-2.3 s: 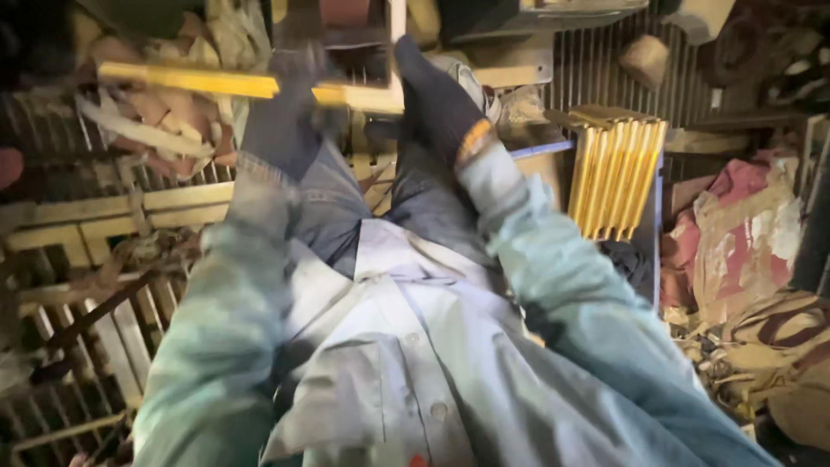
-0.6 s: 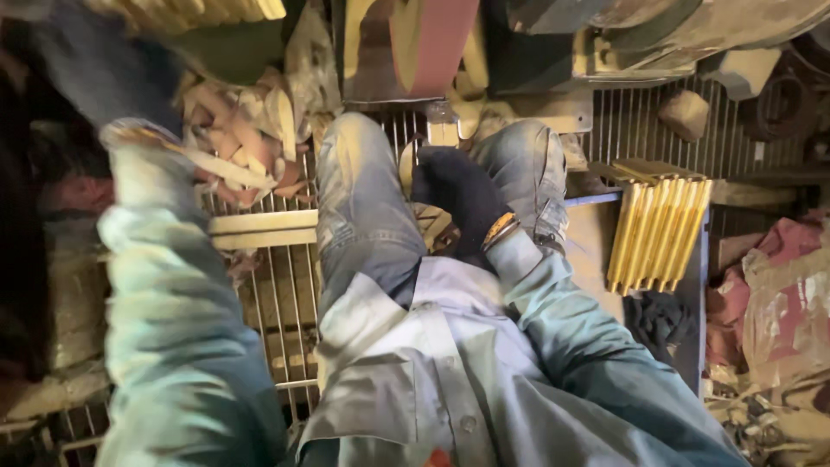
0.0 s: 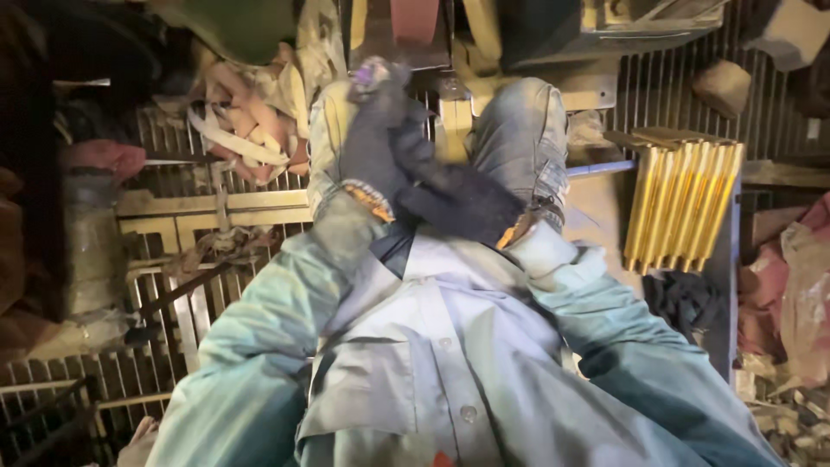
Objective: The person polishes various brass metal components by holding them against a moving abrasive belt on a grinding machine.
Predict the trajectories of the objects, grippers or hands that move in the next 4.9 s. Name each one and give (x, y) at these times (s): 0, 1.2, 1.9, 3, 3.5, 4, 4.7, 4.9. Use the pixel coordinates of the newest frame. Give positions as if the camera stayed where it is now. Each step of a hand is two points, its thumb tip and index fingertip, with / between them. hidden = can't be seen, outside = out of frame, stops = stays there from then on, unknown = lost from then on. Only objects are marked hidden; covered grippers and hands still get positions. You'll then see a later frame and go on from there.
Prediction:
L-shaped brass spout: (641, 197) (618, 132) (486, 129) (427, 64) (418, 58) (412, 61) (439, 68) (459, 75)
left hand: (391, 76)/(412, 69) (479, 138)/(485, 125) (439, 130)/(446, 117) (383, 65)/(387, 76) (376, 67)/(384, 79) (379, 65)/(385, 77) (400, 67)/(404, 82) (407, 65)/(417, 82)
right hand: (415, 198)/(403, 174) (615, 164)/(640, 148) (507, 116)/(510, 88) (439, 86)/(450, 54) (432, 72)/(437, 45) (438, 78)/(447, 45) (460, 89)/(473, 52) (472, 103)/(490, 69)

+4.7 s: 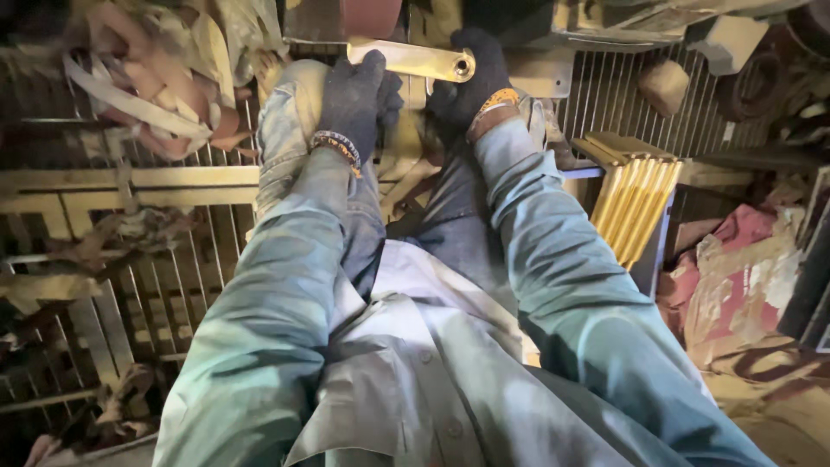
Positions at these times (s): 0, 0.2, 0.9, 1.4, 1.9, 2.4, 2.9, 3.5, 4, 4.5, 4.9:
L-shaped brass spout: (425, 62) (452, 79) (535, 149) (497, 161) (503, 149) (501, 128) (510, 108) (512, 89) (516, 131) (475, 93) (454, 66)
left hand: (377, 52)/(381, 69) (391, 62)/(400, 80) (424, 100)/(425, 88) (422, 86)/(425, 90) (419, 83)/(421, 85) (415, 69)/(423, 68) (411, 91)/(425, 71) (414, 65)/(431, 78) (410, 89)/(419, 87) (415, 82)/(426, 82) (406, 73)/(419, 73)
right hand: (441, 77)/(459, 37) (458, 105)/(482, 67) (483, 150)/(468, 138) (440, 178)/(441, 149) (444, 186)/(446, 143) (465, 128)/(457, 131) (483, 116)/(472, 121) (481, 91)/(474, 110) (468, 138)/(478, 120) (506, 56)/(512, 42) (503, 29)/(511, 8)

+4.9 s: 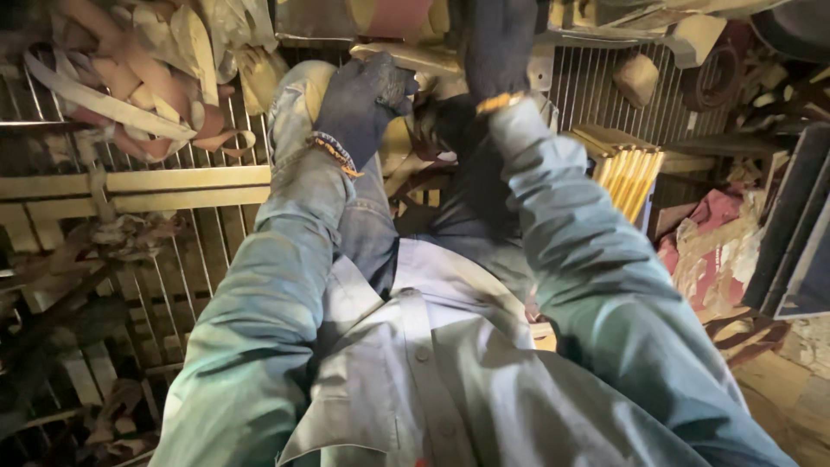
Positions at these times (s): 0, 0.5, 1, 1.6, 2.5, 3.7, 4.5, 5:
L-shaped brass spout: (428, 60) (510, 156) (433, 78) (434, 39) (439, 59) (385, 37) (375, 37) (404, 34)
left hand: (380, 68)/(394, 68) (397, 97)/(409, 86) (369, 54)/(399, 55) (368, 52)/(399, 62) (345, 43)/(365, 53) (325, 19)/(321, 15) (278, 8)/(324, 34) (290, 7)/(340, 33)
right hand: (474, 20)/(481, 0) (473, 161)/(471, 142) (453, 60)/(467, 30) (451, 4)/outside (434, 61)/(440, 49) (394, 39)/(403, 29) (382, 40)/(406, 3) (397, 46)/(415, 4)

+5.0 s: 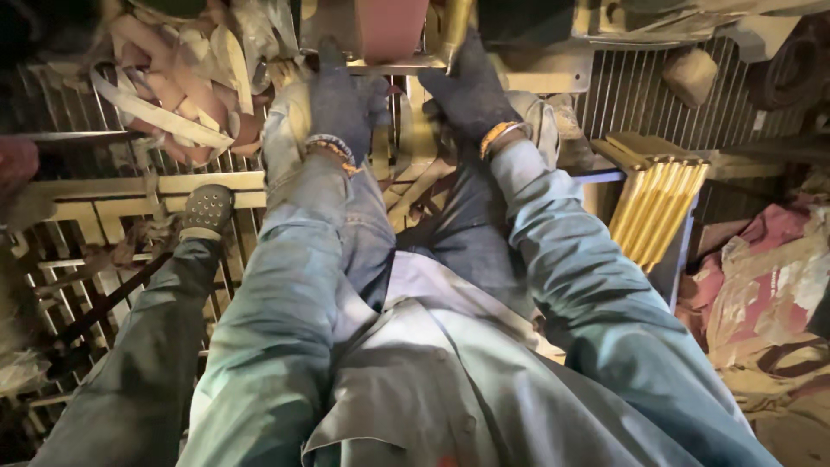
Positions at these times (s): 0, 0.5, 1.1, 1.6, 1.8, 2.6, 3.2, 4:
L-shaped brass spout: (434, 62) (504, 59) (527, 144) (523, 123) (517, 109) (532, 134) (525, 140) (560, 83)
left hand: (325, 44)/(372, 64) (401, 121)/(364, 77) (372, 109)/(403, 116) (411, 128)/(405, 102) (407, 125)/(399, 102) (412, 145)/(410, 115) (379, 127)/(397, 137) (379, 116)/(405, 106)
right hand: (426, 75)/(446, 33) (452, 134)/(473, 100) (453, 158)/(466, 137) (460, 143)/(465, 131) (457, 131)/(461, 129) (463, 151)/(474, 137) (456, 156)/(471, 133) (495, 134)/(491, 128)

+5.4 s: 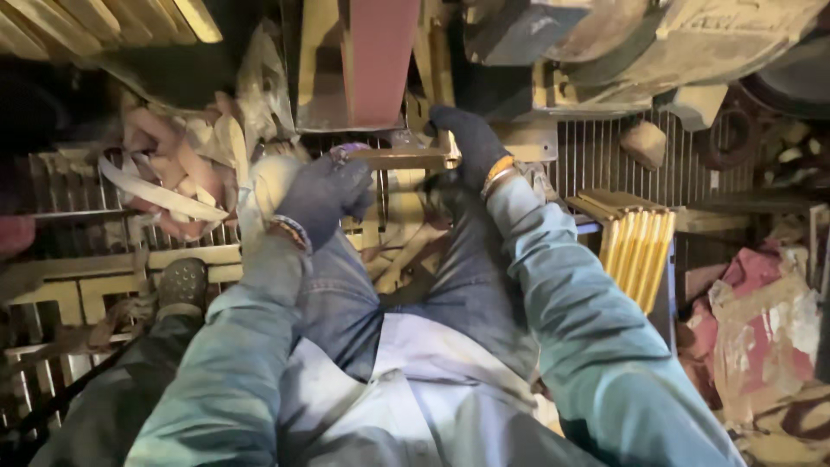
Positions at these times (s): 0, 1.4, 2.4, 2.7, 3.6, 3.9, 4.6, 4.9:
L-shaped brass spout: (421, 158) (399, 140) (409, 179) (480, 163) (423, 106) (425, 108) (544, 87) outside
left hand: (363, 169)/(375, 170) (340, 141)/(352, 142) (360, 181)/(366, 192) (357, 237)/(368, 218) (361, 109)/(381, 114) (363, 111)/(377, 120) (380, 171)/(359, 128) (348, 92)/(365, 65)
right hand: (436, 147)/(430, 118) (435, 91)/(428, 89) (431, 162)/(426, 155) (447, 205)/(457, 189) (438, 22)/(445, 29) (424, 30)/outside (594, 131)/(605, 87) (521, 24)/outside

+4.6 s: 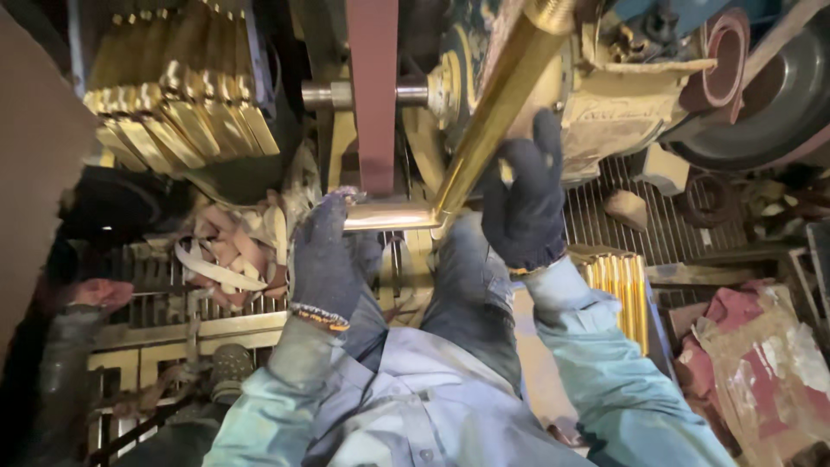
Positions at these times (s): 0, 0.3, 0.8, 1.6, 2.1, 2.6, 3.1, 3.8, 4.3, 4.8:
L-shaped brass spout: (469, 162) (475, 105) outside outside outside outside outside outside outside (409, 225)
left hand: (367, 221)/(353, 196) (340, 167)/(352, 155) outside outside outside outside outside outside outside (222, 127)/(276, 117)
right hand: (489, 178)/(485, 151) (443, 127)/(448, 105) outside outside outside outside outside outside outside (399, 282)/(384, 236)

